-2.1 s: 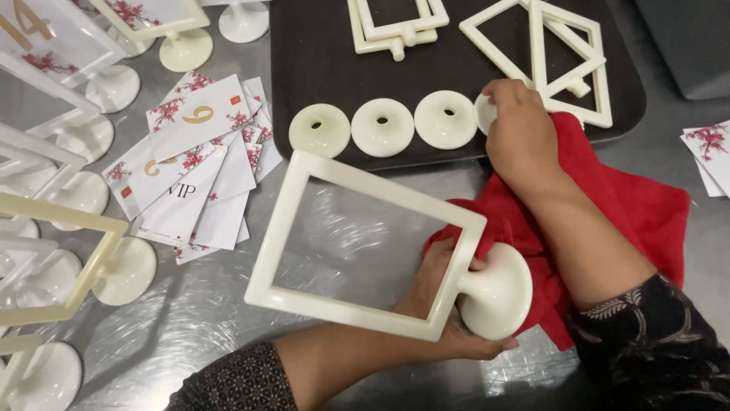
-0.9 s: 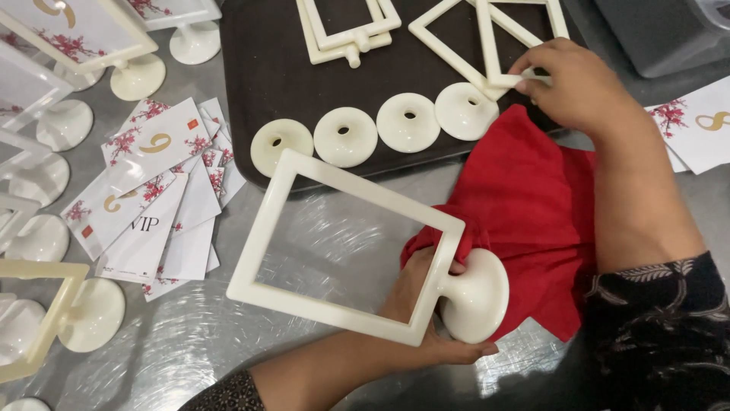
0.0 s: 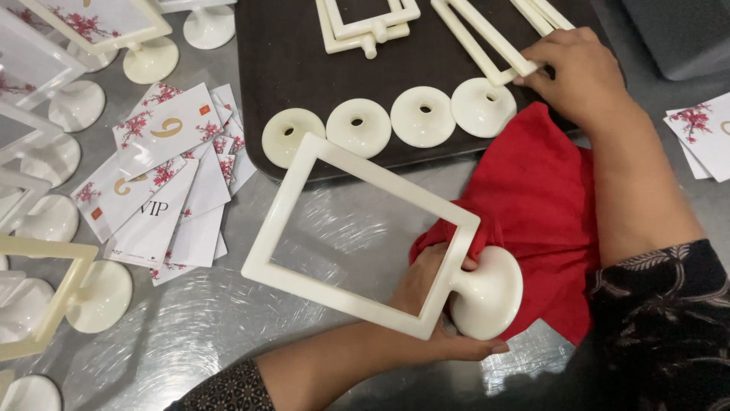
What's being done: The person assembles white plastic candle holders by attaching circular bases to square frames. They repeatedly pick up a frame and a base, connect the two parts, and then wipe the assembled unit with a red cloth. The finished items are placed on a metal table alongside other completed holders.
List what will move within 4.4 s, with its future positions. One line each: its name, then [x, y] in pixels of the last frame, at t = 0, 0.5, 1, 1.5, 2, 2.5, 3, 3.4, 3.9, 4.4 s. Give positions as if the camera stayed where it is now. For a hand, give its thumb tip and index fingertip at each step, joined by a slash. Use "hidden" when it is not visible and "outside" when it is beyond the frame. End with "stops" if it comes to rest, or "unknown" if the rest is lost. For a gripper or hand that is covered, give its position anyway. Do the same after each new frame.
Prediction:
white plastic frame holder with round base: [381, 244] [372, 236] [376, 240] [312, 253] [270, 291] [266, 267] [293, 293] [300, 295] [272, 262] [400, 279]
red cloth: [534, 217] [534, 217] [534, 217] [608, 299] [548, 316] [510, 305] [527, 305] [522, 376] [519, 300] [543, 288]
pair of white plastic frames: [502, 29] outside [468, 19] stops
left hand: [496, 355]/[468, 262] [492, 333]/[459, 252] [506, 337]/[467, 256] [475, 264]/[401, 204] [429, 304]/[383, 245] [382, 267]/[368, 226] [382, 273]/[412, 254] [445, 308]/[399, 259] [410, 276]/[370, 203] [428, 236]/[382, 183]
right hand: [519, 79]/[518, 66] [468, 50]/[474, 3] [494, 101]/[505, 118] [451, 245]/[445, 234] [414, 213]/[386, 203] [403, 240]/[396, 220] [425, 270]/[415, 252] [428, 263]/[382, 230] [420, 298]/[418, 248] [434, 188]/[429, 227]

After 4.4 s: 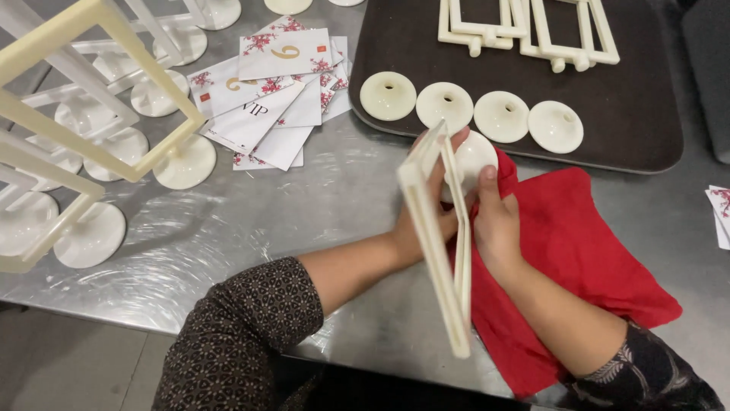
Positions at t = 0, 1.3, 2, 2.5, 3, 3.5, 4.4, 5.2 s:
white plastic frame holder with round base: [445, 217] [513, 160] [538, 221] [558, 180] [513, 185] [524, 220] [496, 176] [542, 228]
red cloth: [559, 263] [562, 222] [590, 238] [569, 215] [544, 228] [583, 242] [613, 269] [642, 252]
left hand: [479, 191]/[465, 129] [482, 244]/[507, 260] [484, 283]/[490, 297] [494, 229]/[501, 231] [431, 155]/[444, 179] [431, 160]/[448, 184] [377, 126]/[404, 178] [481, 266]/[485, 228]
right hand: [486, 168]/[468, 202] [643, 84]/[600, 136] [585, 141]/[603, 163] [674, 75]/[663, 108] [563, 108]/[605, 133] [430, 189]/[456, 186] [615, 151]/[573, 161] [619, 140]/[573, 131]

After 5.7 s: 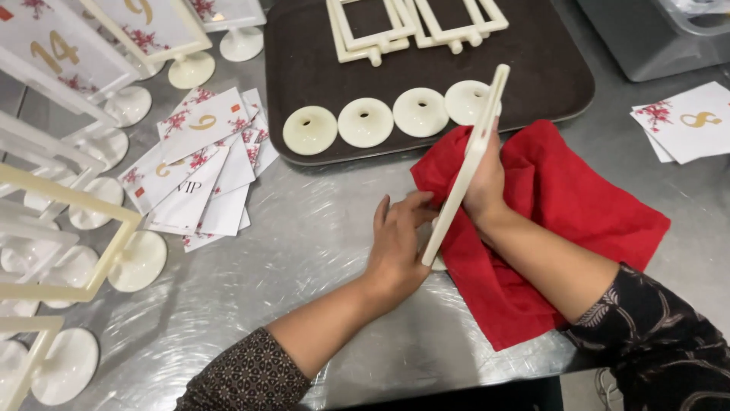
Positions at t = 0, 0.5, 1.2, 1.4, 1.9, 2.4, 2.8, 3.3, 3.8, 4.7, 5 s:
white plastic frame holder with round base: [462, 177] [392, 143] [390, 132] [412, 137] [420, 140] [342, 124] [330, 154] [368, 213] [291, 201] [325, 196] [278, 180]
red cloth: [542, 217] [539, 216] [526, 224] [524, 227] [518, 228] [501, 244] [534, 220] [531, 237] [527, 247] [512, 243] [519, 249]
left hand: [435, 247]/[430, 195] [411, 204]/[395, 161] [414, 203]/[364, 156] [422, 225]/[374, 155] [426, 228]/[378, 150] [411, 204]/[360, 152] [393, 195]/[354, 155] [445, 204]/[431, 176] [371, 186]/[375, 187] [424, 213]/[422, 202] [377, 187]/[375, 176]
right hand: [493, 125]/[465, 134] [446, 134]/[430, 129] [387, 219]/[394, 181] [383, 238]/[397, 199] [406, 257]/[399, 193] [393, 304]/[416, 294] [439, 180]/[427, 163] [473, 175]/[429, 169] [388, 258]/[394, 212] [388, 267]/[382, 261] [394, 318]/[413, 304]

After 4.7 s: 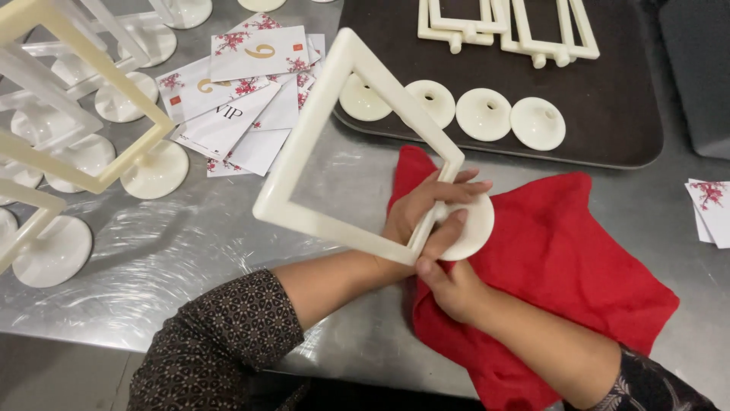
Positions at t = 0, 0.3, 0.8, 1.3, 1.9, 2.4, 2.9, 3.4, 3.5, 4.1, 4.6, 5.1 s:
white plastic frame holder with round base: [376, 166] [343, 134] [386, 195] [353, 160] [345, 134] [352, 234] [339, 170] [516, 204] [529, 213] [573, 148] [529, 130] [512, 153]
red cloth: [542, 268] [544, 276] [542, 277] [543, 280] [534, 281] [539, 277] [543, 281] [540, 285] [540, 287] [550, 281] [567, 267] [568, 279]
left hand: [468, 213]/[470, 202] [438, 173]/[438, 161] [474, 233]/[479, 228] [451, 190]/[457, 181] [443, 178]/[448, 163] [464, 227]/[461, 217] [451, 195]/[444, 179] [462, 210]/[477, 167] [459, 216]/[480, 170] [465, 230]/[448, 180] [488, 266]/[480, 223] [473, 247]/[479, 209]
right hand: [413, 253]/[403, 246] [402, 303]/[420, 296] [417, 273]/[414, 242] [446, 271]/[443, 250] [387, 315]/[389, 270] [385, 305]/[396, 271] [427, 273]/[422, 267] [459, 195]/[460, 180] [462, 195]/[465, 178] [510, 189]/[499, 189] [552, 179]/[543, 157] [523, 173]/[511, 169]

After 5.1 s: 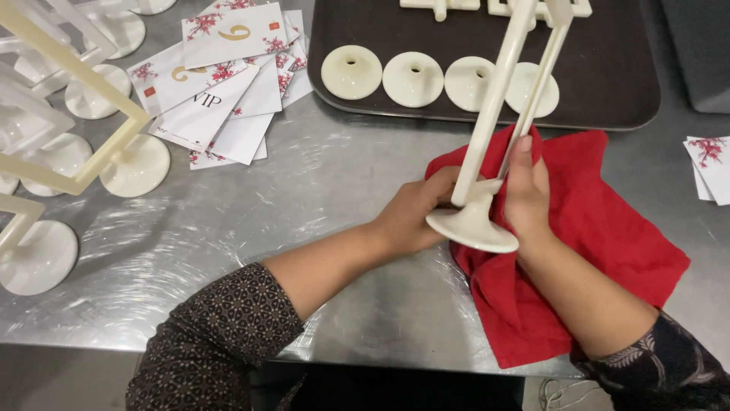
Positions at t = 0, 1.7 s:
white plastic frame holder with round base: [508, 120] [542, 165]
red cloth: [570, 245] [558, 213]
left hand: [473, 220]/[476, 181] [462, 171]/[480, 186]
right hand: [520, 140]/[507, 138] [610, 125]/[598, 143]

